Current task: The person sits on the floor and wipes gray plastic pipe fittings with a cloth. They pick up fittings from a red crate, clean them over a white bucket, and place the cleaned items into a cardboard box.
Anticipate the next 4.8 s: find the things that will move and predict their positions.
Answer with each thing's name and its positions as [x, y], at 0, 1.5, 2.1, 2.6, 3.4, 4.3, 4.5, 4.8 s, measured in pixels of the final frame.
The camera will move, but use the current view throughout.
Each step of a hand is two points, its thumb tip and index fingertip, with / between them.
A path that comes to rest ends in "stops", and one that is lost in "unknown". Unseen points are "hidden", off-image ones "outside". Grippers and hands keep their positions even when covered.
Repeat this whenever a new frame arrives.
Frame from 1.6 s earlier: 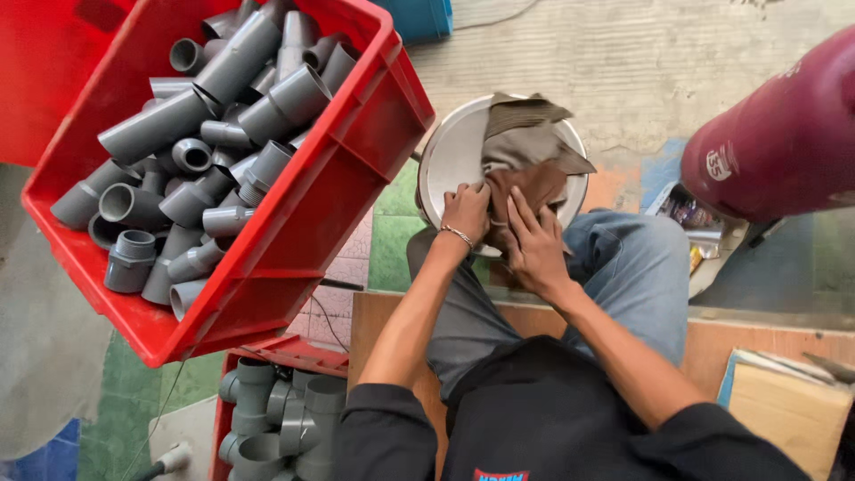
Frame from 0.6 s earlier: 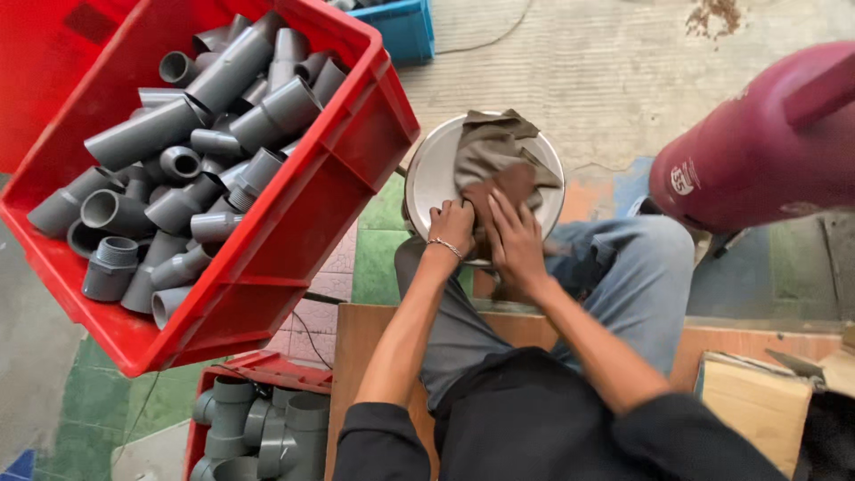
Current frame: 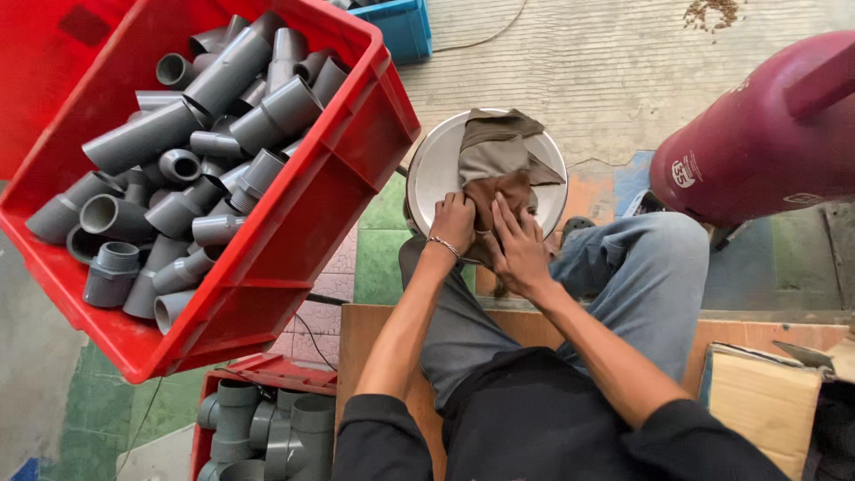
brown wiping cloth: [502, 171] [499, 166] [505, 176] [527, 178] [523, 200] [509, 189] [490, 213] [490, 209]
left hand: [467, 228]/[468, 211] [466, 233]/[473, 217] [466, 215]/[474, 207] [495, 228]/[471, 202] [491, 224]/[468, 199] [489, 234]/[467, 205] stops
right hand: [486, 236]/[491, 204] [491, 190]/[490, 175] [488, 217]/[499, 205] [496, 202]/[500, 183] [495, 176]/[504, 170] [510, 206]/[490, 175] [510, 245]/[477, 211] [492, 227]/[477, 204]

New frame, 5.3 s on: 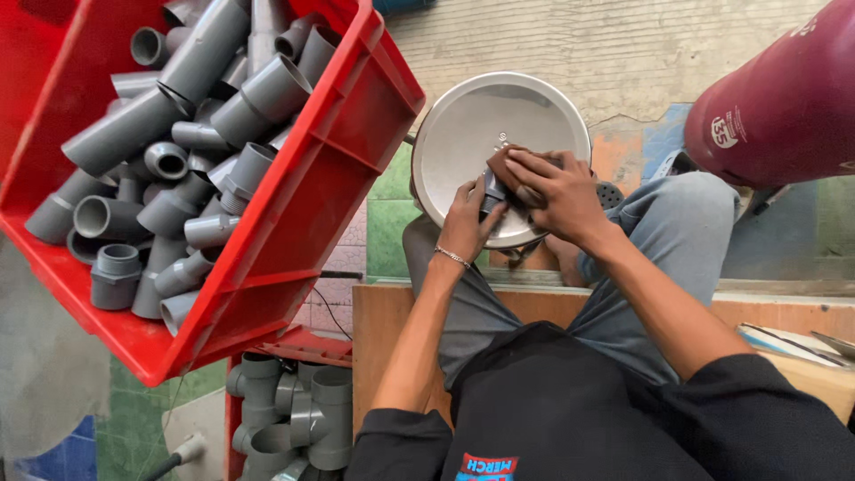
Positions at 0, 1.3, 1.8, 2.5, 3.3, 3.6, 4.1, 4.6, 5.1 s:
brown wiping cloth: [516, 174] [541, 167] [507, 204] [533, 174] [507, 201] [535, 176] [551, 149] [533, 153] [521, 155]
gray threaded pipe adapter: [490, 195] [500, 187] [508, 175] [497, 186] [504, 169] [502, 189] [504, 179] [504, 176] [496, 180]
left hand: [505, 206]/[485, 175] [512, 205]/[488, 180] [500, 210]/[485, 178] [509, 209]/[482, 184] [495, 216]/[480, 189] [507, 217]/[484, 196] [510, 206]/[484, 186] [509, 204]/[488, 175] [512, 209]/[481, 172]
right hand: [525, 198]/[510, 163] [553, 194]/[539, 150] [514, 225]/[493, 200] [536, 193]/[524, 189] [524, 212]/[495, 197] [546, 191]/[523, 168] [558, 168]/[546, 130] [536, 169]/[519, 144] [526, 169]/[507, 149]

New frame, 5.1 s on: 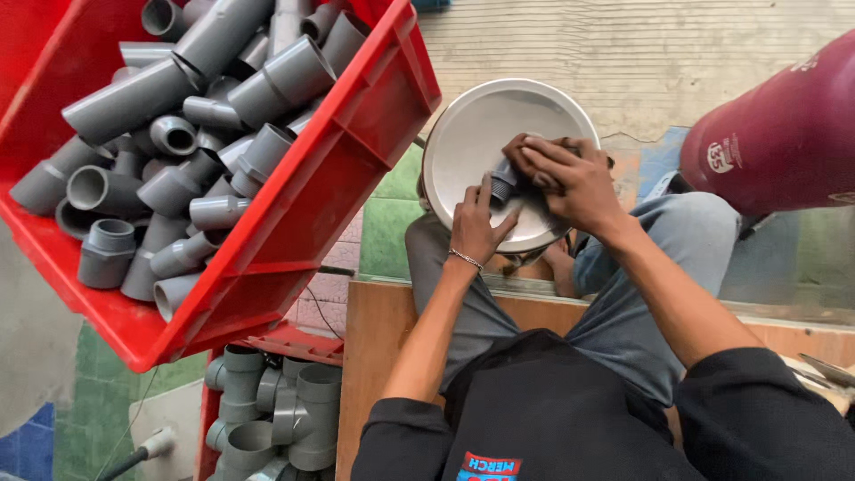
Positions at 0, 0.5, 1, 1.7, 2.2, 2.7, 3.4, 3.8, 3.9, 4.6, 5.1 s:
brown wiping cloth: [534, 160] [516, 195] [531, 161] [548, 148] [515, 189] [551, 138] [543, 155] [544, 145] [532, 154] [520, 187] [525, 151]
gray threaded pipe adapter: [504, 184] [513, 167] [501, 182] [506, 176] [507, 169] [512, 176] [506, 183] [509, 174] [501, 185] [505, 169] [496, 173]
left hand: [518, 214]/[490, 176] [509, 207]/[493, 177] [519, 207]/[487, 172] [514, 203]/[491, 178] [519, 203]/[498, 176] [518, 203]/[493, 176] [518, 203]/[495, 174] [508, 200]/[490, 178] [523, 209]/[486, 172] [506, 205]/[487, 178] [504, 198]/[481, 169]
right hand: [538, 175]/[521, 153] [530, 203]/[500, 195] [536, 173]/[519, 153] [553, 182]/[529, 139] [525, 209]/[496, 191] [553, 159]/[540, 129] [539, 186]/[509, 171] [548, 160]/[532, 134] [533, 169]/[519, 149] [532, 202]/[504, 190] [530, 168]/[509, 137]

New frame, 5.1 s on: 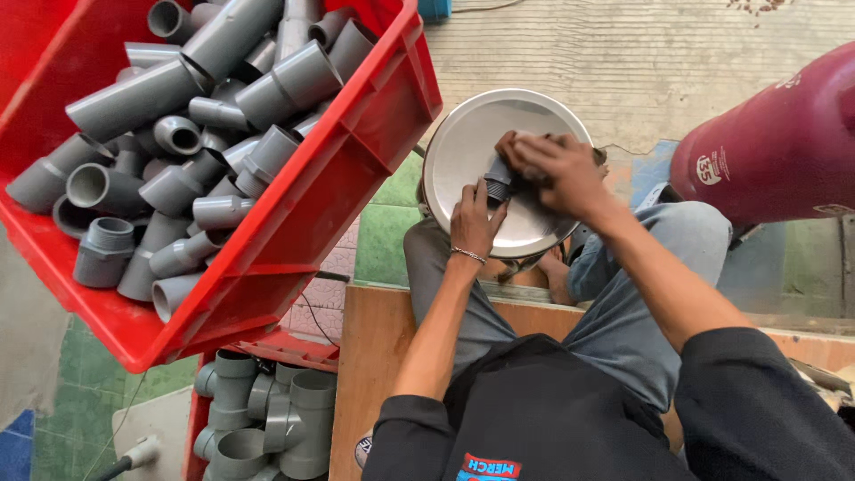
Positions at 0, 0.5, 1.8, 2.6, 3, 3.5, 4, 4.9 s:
brown wiping cloth: [528, 160] [526, 194] [511, 196] [524, 182] [529, 168] [533, 186] [546, 169] [554, 174]
gray threaded pipe adapter: [498, 182] [502, 181] [508, 174] [495, 192] [499, 188] [499, 202] [490, 207] [453, 174]
left hand: [506, 207]/[483, 177] [507, 215]/[491, 192] [502, 218]/[486, 198] [506, 215]/[485, 185] [508, 210]/[483, 181] [505, 224]/[484, 188] [467, 219]/[462, 191] [450, 194]/[442, 161]
right hand: [533, 177]/[513, 147] [530, 203]/[516, 194] [511, 213]/[492, 204] [526, 200]/[504, 190] [529, 180]/[511, 159] [527, 204]/[514, 187] [522, 213]/[503, 162] [471, 194]/[455, 162]

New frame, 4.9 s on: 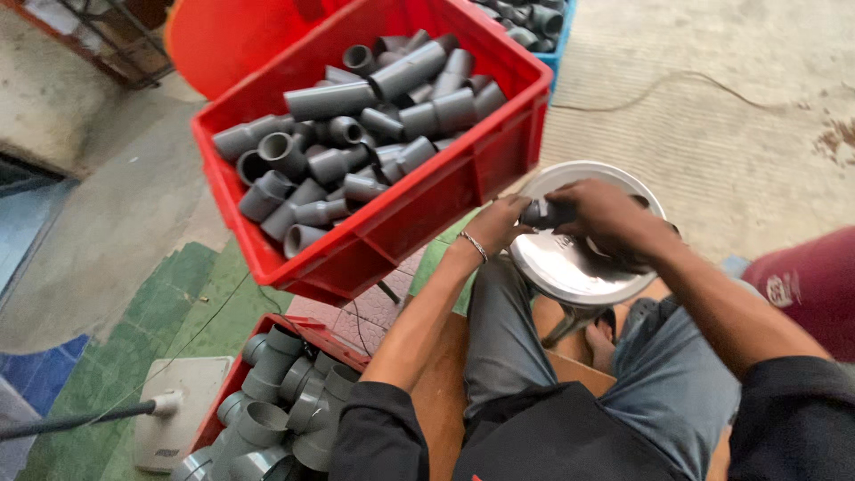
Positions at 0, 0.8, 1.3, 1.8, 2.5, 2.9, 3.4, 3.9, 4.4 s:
gray threaded pipe adapter: [541, 212] [341, 132] [348, 150] hidden hidden hidden hidden hidden hidden
left hand: [533, 231]/[532, 202] [350, 153]/[336, 122] [355, 173]/[337, 155] [577, 171]/[576, 147] outside outside outside outside outside
right hand: [555, 230]/[547, 202] [374, 140]/[345, 119] [374, 164]/[354, 144] [589, 183]/[579, 153] outside outside outside outside outside

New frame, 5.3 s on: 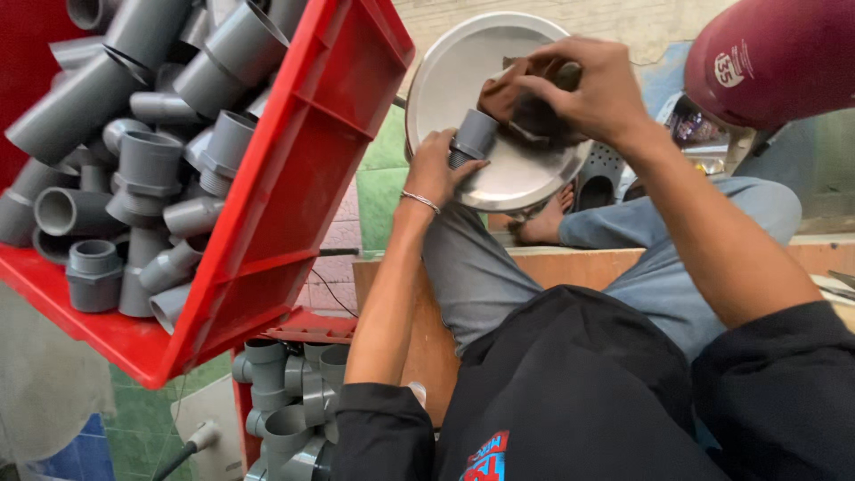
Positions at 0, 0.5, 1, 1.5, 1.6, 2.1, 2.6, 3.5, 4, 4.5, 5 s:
brown wiping cloth: [534, 104] [558, 104] [501, 101] [530, 98] [540, 89] [534, 98] [532, 107] [530, 95] [526, 94] [529, 91] [522, 87]
gray pipe fitting: [472, 139] [487, 144] [479, 142] [489, 139] [490, 132] [488, 133] [481, 145] hidden hidden [477, 149] [486, 146]
left hand: [487, 161]/[459, 135] [496, 163]/[463, 134] [487, 160]/[468, 135] [502, 172]/[464, 128] [495, 161]/[468, 137] [494, 161]/[470, 142] [491, 165]/[478, 141] [469, 159]/[479, 138] [489, 171]/[482, 145] [485, 164]/[479, 135] [486, 162]/[479, 132]
right hand: [523, 78]/[527, 62] [554, 98]/[547, 59] [490, 111]/[478, 91] [518, 76]/[520, 62] [528, 54]/[543, 44] [507, 134]/[496, 103] [479, 119]/[467, 112] [491, 133]/[495, 124] [493, 139]/[488, 125] [489, 166]/[484, 129] [496, 117]/[484, 112]

